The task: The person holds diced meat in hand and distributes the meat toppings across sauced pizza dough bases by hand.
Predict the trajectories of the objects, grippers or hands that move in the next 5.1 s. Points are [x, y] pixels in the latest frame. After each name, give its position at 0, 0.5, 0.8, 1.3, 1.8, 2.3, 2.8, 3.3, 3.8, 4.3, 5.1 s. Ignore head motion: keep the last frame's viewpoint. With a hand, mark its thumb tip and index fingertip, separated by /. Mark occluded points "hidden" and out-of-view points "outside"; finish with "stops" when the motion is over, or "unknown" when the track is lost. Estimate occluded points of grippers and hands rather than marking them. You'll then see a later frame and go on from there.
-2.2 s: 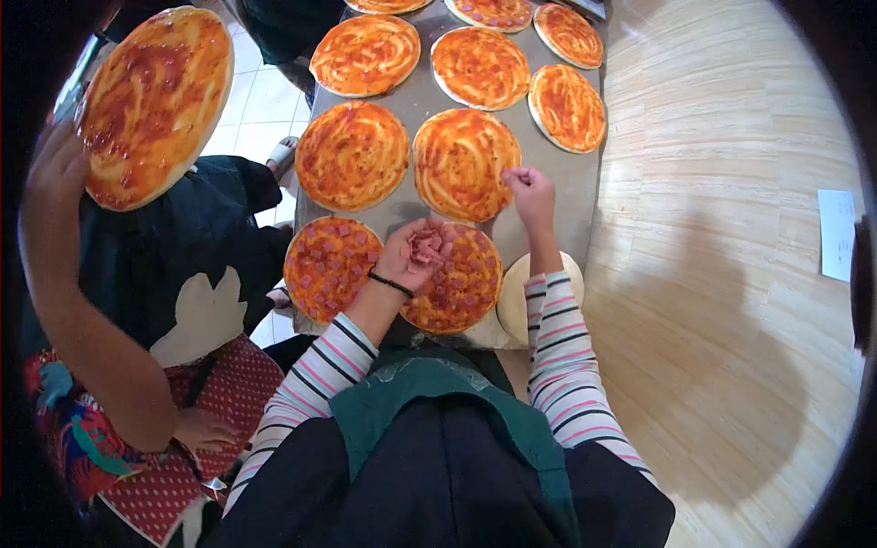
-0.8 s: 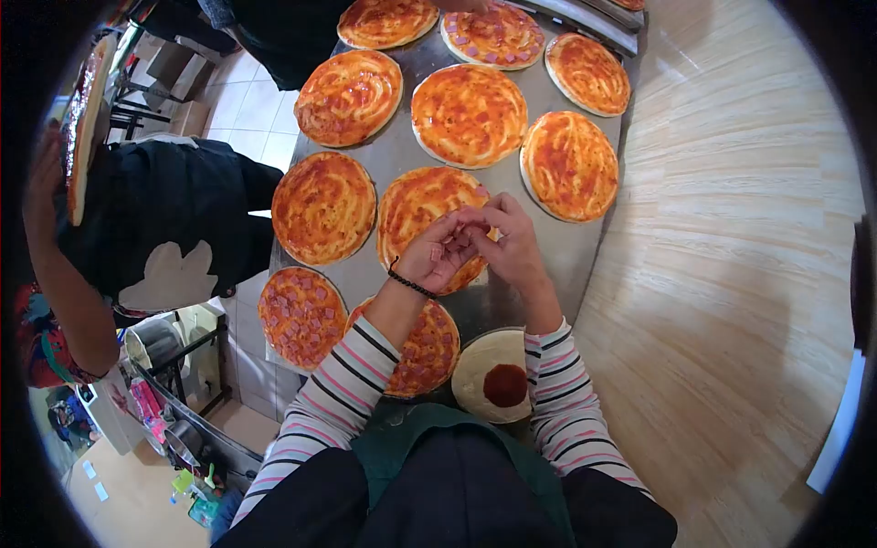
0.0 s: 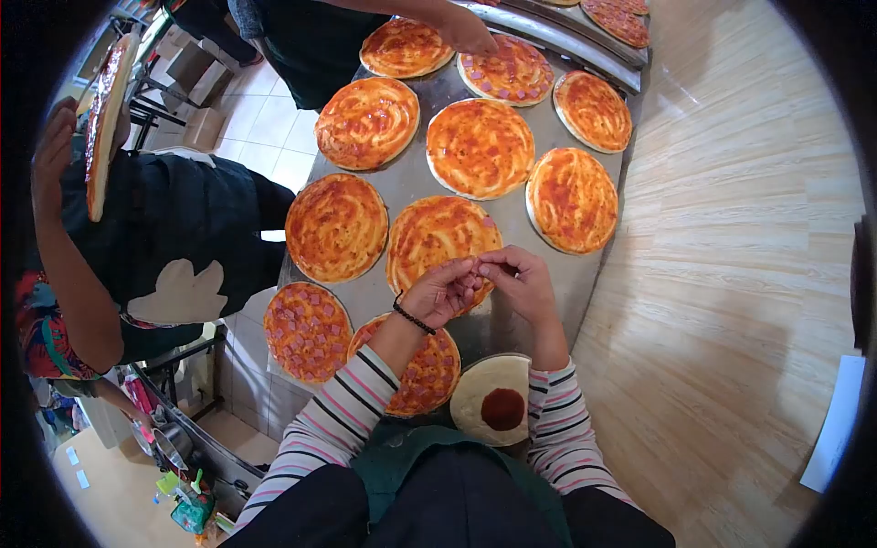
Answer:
handful of diced meat: [465, 284] [466, 296] [463, 305] [460, 306] [448, 313] [455, 314] [455, 331] [442, 352] [400, 394] [331, 423] [424, 407]
left hand: [463, 261]/[473, 262] [464, 274]/[475, 276] [462, 281]/[473, 283] [457, 281]/[470, 286] [447, 293]/[456, 290] [453, 293]/[464, 290] [449, 310]/[463, 311] [439, 333]/[455, 333] [401, 378]/[407, 379] [334, 410]/[338, 413] [401, 367]/[433, 403]
right hand: [486, 267]/[484, 258] [486, 284]/[487, 280] [488, 291]/[489, 285] [487, 291]/[488, 285] [501, 244]/[506, 247] [473, 304]/[472, 289] [466, 323]/[466, 313] [452, 351]/[449, 342] [453, 374]/[461, 367] [408, 420]/[414, 414] [537, 382]/[537, 378]

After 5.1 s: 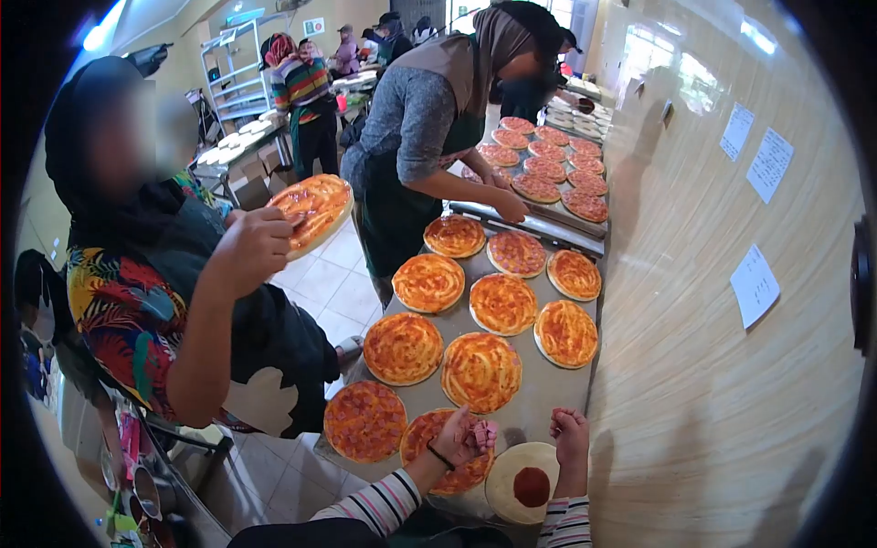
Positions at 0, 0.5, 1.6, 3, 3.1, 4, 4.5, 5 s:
handful of diced meat: [482, 436] [447, 419] [476, 410] [490, 406] [489, 406] [464, 430] [412, 478] [371, 493]
left hand: [467, 406]/[491, 428] [445, 401]/[456, 411] [477, 392]/[490, 400] [491, 390]/[501, 396] [491, 389]/[500, 395] [470, 419]/[476, 420] [415, 461]/[424, 469] [374, 487]/[385, 486]
right hand: [559, 414]/[559, 412] [523, 385]/[522, 390] [501, 391]/[500, 385] [523, 388]/[525, 387] [522, 389]/[524, 387] [516, 412]/[516, 411] [495, 458]/[495, 457] [510, 448]/[509, 450]

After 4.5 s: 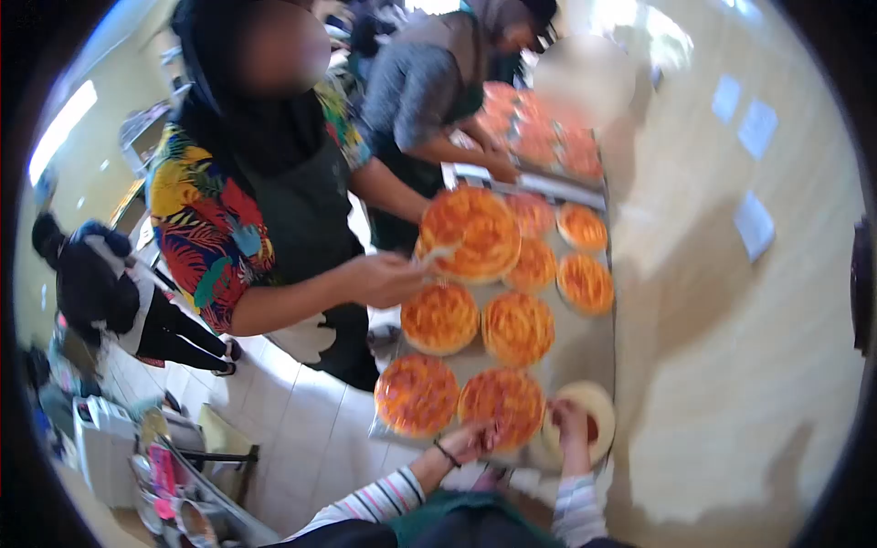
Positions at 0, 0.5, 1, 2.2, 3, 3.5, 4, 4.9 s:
handful of diced meat: [488, 437] [461, 459] [507, 409] [425, 492] [463, 467] [459, 453] [421, 486] [415, 497]
left hand: [488, 420]/[497, 425] [463, 453]/[472, 449] [507, 403]/[511, 398] [436, 481]/[442, 479] [469, 457]/[473, 454] [463, 439]/[468, 436] [432, 470]/[436, 468] [431, 479]/[435, 479]
right hand: [554, 403]/[554, 402] [569, 390]/[567, 393] [555, 317]/[561, 320] [474, 486]/[474, 482] [539, 439]/[540, 435] [529, 460]/[528, 458] [537, 489]/[535, 484] [568, 508]/[557, 523]

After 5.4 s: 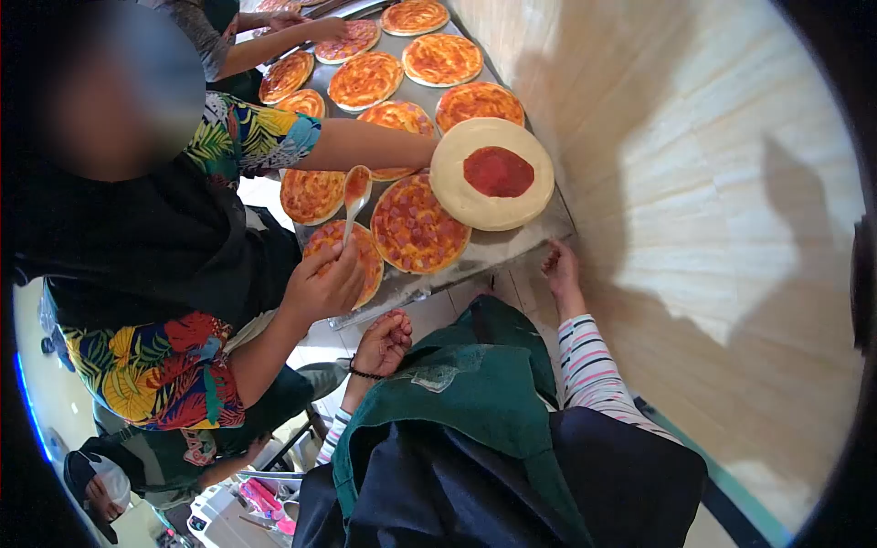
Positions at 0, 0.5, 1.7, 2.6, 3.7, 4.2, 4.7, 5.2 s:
handful of diced meat: [396, 334] [421, 280] [411, 204] [395, 233] [498, 271] [510, 276] stops
sauced pizza base: [480, 105] [470, 144] [481, 139] [516, 210] [519, 233] stops
left hand: [395, 317]/[400, 313] [418, 267]/[423, 264] [404, 189]/[409, 189] [393, 219]/[397, 213] [502, 257]/[504, 257] [517, 270]/[516, 267] [514, 264]/[519, 267] [516, 265]/[526, 269]
right hand: [554, 241]/[548, 243] [498, 168]/[495, 168] [522, 149]/[518, 150] [546, 244]/[544, 246] [543, 266]/[540, 265] [535, 265]/[535, 262] [547, 259]/[549, 259] [538, 266]/[538, 264]

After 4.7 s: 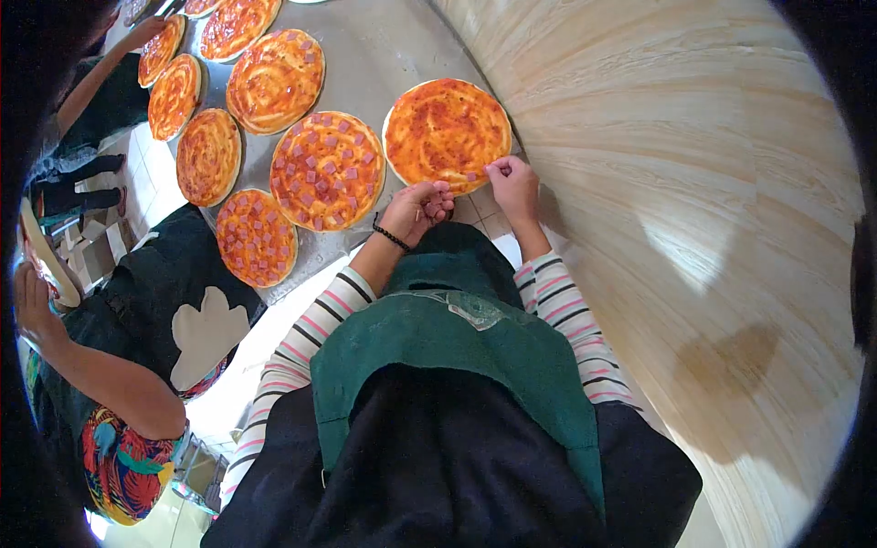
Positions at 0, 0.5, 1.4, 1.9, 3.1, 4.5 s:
handful of diced meat: [434, 204] [442, 204] [460, 185] [460, 167] [449, 135] [425, 121]
left hand: [435, 183]/[446, 187] [439, 185]/[457, 188] [463, 170]/[477, 171] [470, 158]/[472, 158] [467, 129]/[466, 131] [437, 120]/[445, 117]
right hand: [491, 167]/[494, 167] [472, 183]/[473, 178] [477, 174]/[478, 170] [478, 163]/[479, 168] [497, 133]/[493, 128] [451, 121]/[455, 123]

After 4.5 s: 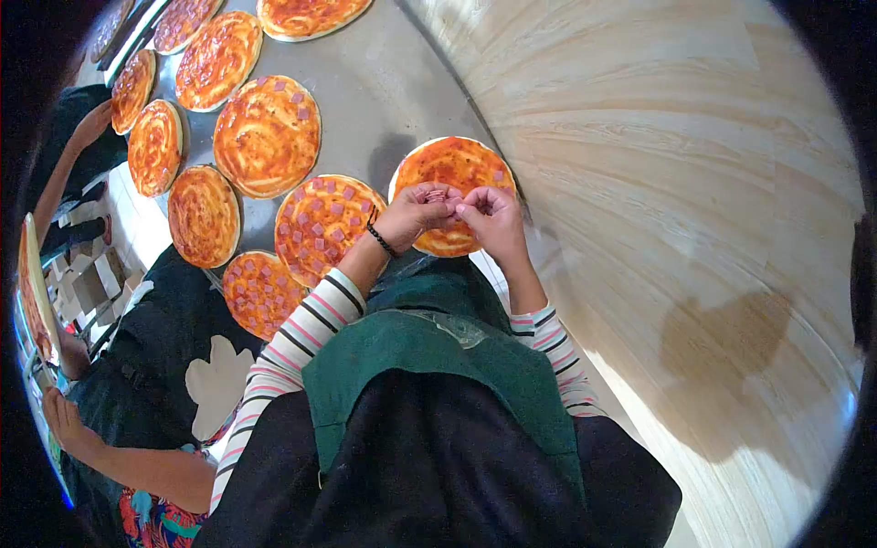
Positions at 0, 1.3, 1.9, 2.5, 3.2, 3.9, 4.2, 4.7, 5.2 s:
handful of diced meat: [437, 201] [417, 212] [401, 203] [390, 203] [393, 230] [377, 237] [372, 243] [378, 261] [387, 276]
left hand: [450, 202]/[456, 195] [429, 211]/[436, 211] [410, 197]/[415, 195] [402, 204]/[407, 196] [400, 214]/[404, 218] [380, 220]/[389, 220] [372, 230]/[381, 225] [377, 249]/[385, 243] [382, 267]/[387, 256]
right hand: [463, 203]/[467, 204] [444, 208]/[445, 206] [467, 144]/[472, 145] [434, 154]/[438, 153] [410, 220]/[413, 216] [384, 224]/[386, 218] [382, 227]/[384, 224] [403, 221]/[406, 215] [417, 241]/[419, 214]

